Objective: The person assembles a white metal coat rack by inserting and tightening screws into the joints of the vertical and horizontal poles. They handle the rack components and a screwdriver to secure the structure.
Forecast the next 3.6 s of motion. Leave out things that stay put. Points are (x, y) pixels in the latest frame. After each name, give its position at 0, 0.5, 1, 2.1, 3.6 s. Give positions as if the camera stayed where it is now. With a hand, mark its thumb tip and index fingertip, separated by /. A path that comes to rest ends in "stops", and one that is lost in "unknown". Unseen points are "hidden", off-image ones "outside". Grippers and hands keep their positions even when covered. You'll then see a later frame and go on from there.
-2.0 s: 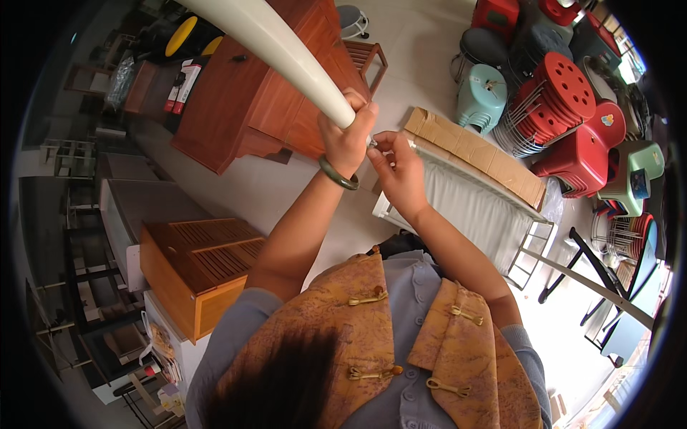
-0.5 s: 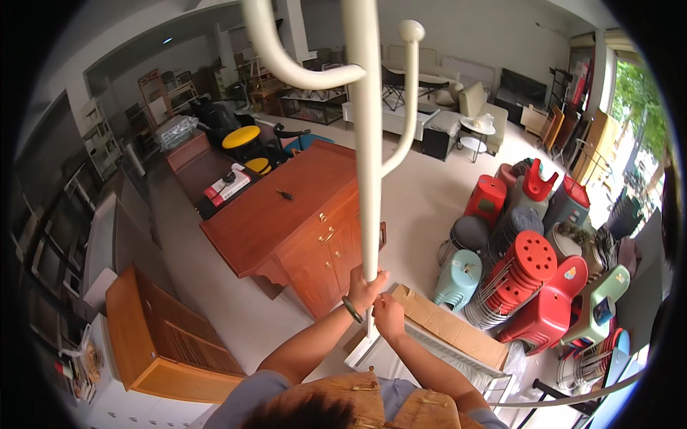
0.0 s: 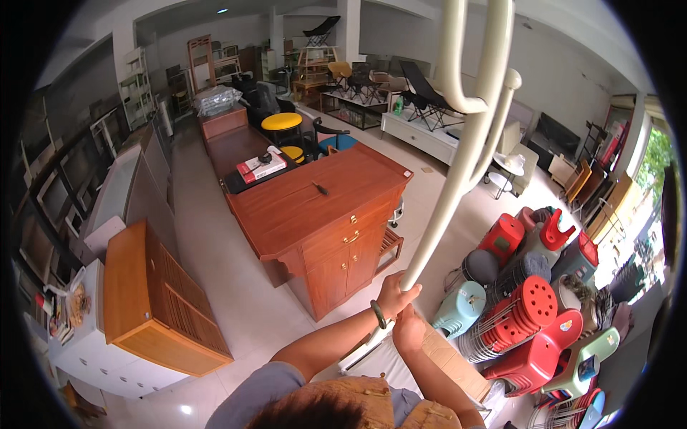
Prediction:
left hand: (419, 285)/(413, 286) (419, 287)/(414, 288) (408, 282)/(397, 286) (400, 310)/(400, 304) (395, 309)/(398, 300)
right hand: (399, 311)/(402, 311) (397, 313)/(394, 315) (414, 329)/(410, 331) (410, 310)/(414, 309) (404, 314)/(407, 311)

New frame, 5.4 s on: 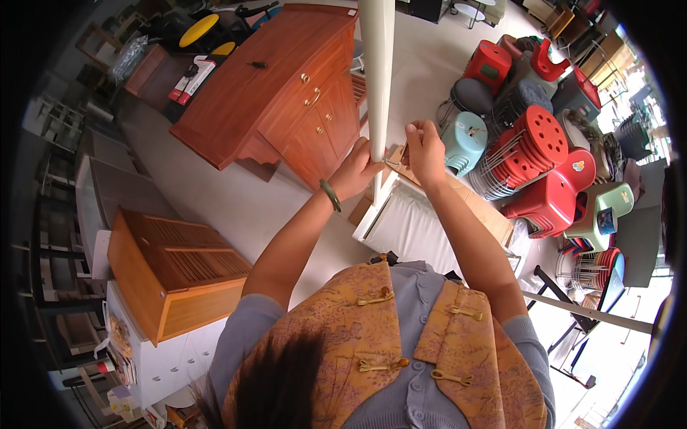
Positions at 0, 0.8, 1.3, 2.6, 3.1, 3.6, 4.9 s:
small metal hex key: (397, 164) (395, 164) (383, 176) (392, 164) (388, 167) (392, 163) (388, 175)
right hand: (407, 133)/(408, 137) (395, 168)/(397, 162) (387, 175)/(387, 167) (402, 156)/(388, 162) (399, 157)/(393, 165) (393, 163)/(396, 156) (388, 181)/(397, 165)

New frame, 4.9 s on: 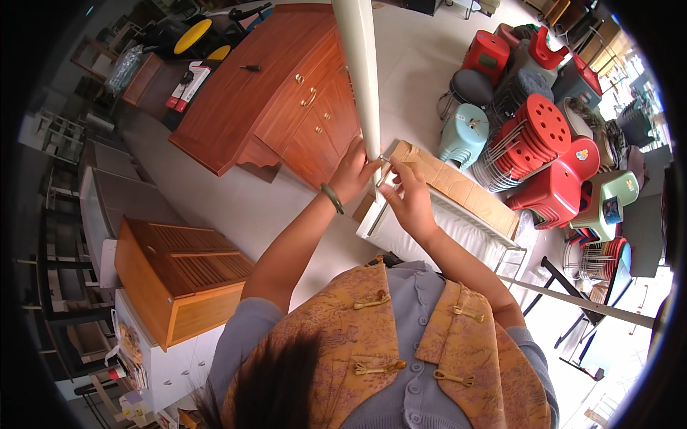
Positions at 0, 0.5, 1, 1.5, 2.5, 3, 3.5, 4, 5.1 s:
small metal hex key: (384, 174) (391, 159) (386, 161) (385, 167) (387, 159) (388, 162) (423, 210) (522, 306) (533, 355)
left hand: (379, 162)/(379, 148) (378, 161)/(379, 147) (380, 161)/(379, 149) (380, 161)/(378, 148) (378, 160)/(379, 147) (382, 160)/(378, 152) (363, 211)/(363, 208) (526, 281)/(525, 281) (593, 304)/(594, 300)
right hand: (384, 180)/(393, 163) (395, 140)/(389, 154) (390, 162)/(389, 165) (385, 171)/(393, 161) (389, 161)/(392, 166) (395, 155)/(387, 162) (430, 203)/(422, 215) (530, 296)/(522, 301) (543, 348)/(535, 349)

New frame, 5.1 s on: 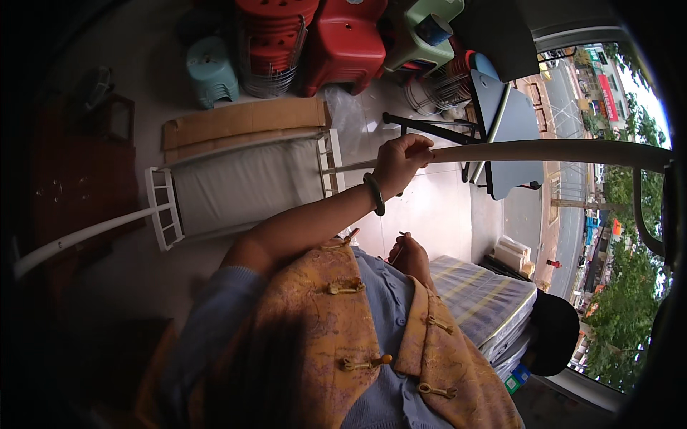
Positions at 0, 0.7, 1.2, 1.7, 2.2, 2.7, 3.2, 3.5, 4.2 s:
small metal hex key: (399, 247) (413, 218) (416, 213) (415, 213) (412, 211) (412, 210) (412, 210) (411, 210) (435, 181)
right hand: (408, 232)/(397, 239) (419, 199)/(410, 208) (420, 197)/(412, 206) (419, 197)/(411, 206) (416, 195)/(408, 203) (414, 194)/(407, 202) (414, 194)/(408, 203) (414, 195)/(407, 203) (436, 180)/(428, 181)

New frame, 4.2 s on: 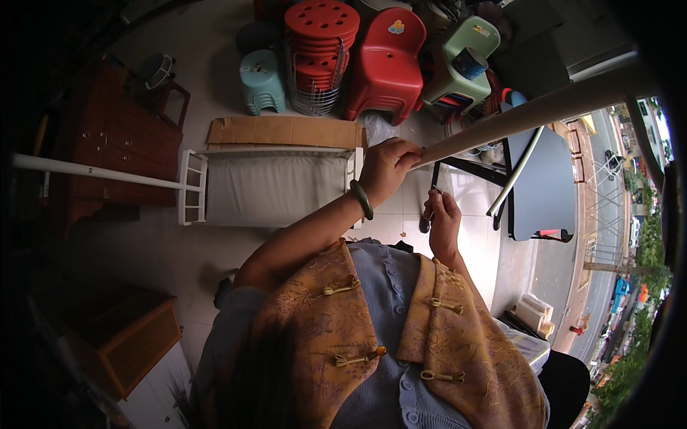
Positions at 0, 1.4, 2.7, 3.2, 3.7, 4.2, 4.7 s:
right hand: (436, 193)/(428, 195) (425, 162)/(428, 152) stops

